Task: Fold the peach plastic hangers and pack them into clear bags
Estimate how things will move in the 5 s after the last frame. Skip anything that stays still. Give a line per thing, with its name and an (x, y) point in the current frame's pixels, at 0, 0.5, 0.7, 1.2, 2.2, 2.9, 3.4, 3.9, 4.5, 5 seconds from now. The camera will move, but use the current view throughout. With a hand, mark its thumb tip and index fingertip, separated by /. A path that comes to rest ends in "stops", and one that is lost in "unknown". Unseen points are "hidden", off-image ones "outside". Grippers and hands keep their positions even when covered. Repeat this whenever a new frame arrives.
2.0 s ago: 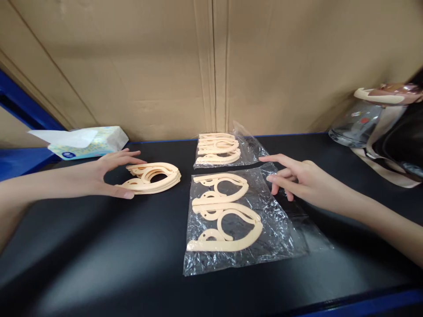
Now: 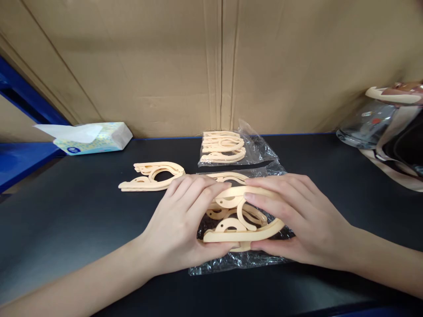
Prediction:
folded peach plastic hanger: (243, 216) (263, 192) (299, 165) (303, 188) (271, 194) (263, 194) (256, 195) (249, 196) (241, 197) (238, 199)
clear plastic bag with peach hangers: (250, 221) (250, 221) (250, 221) (250, 221) (268, 229) (272, 230) (271, 228) (270, 228) (265, 231) (263, 233)
left hand: (237, 233)/(231, 188) (226, 212)/(223, 180) (207, 192)/(209, 180) (197, 187)/(211, 182) (201, 199)/(214, 200) (202, 198)/(214, 198) (202, 198)/(214, 199) (203, 198)/(215, 197) (205, 195)/(215, 191) (205, 193)/(212, 193)
right hand: (250, 238)/(245, 198) (273, 204)/(258, 169) (300, 180)/(289, 143) (310, 198)/(284, 166) (283, 212)/(263, 161) (288, 192)/(271, 157) (285, 184)/(272, 158) (276, 196)/(262, 161) (266, 199)/(259, 166) (262, 200)/(256, 171)

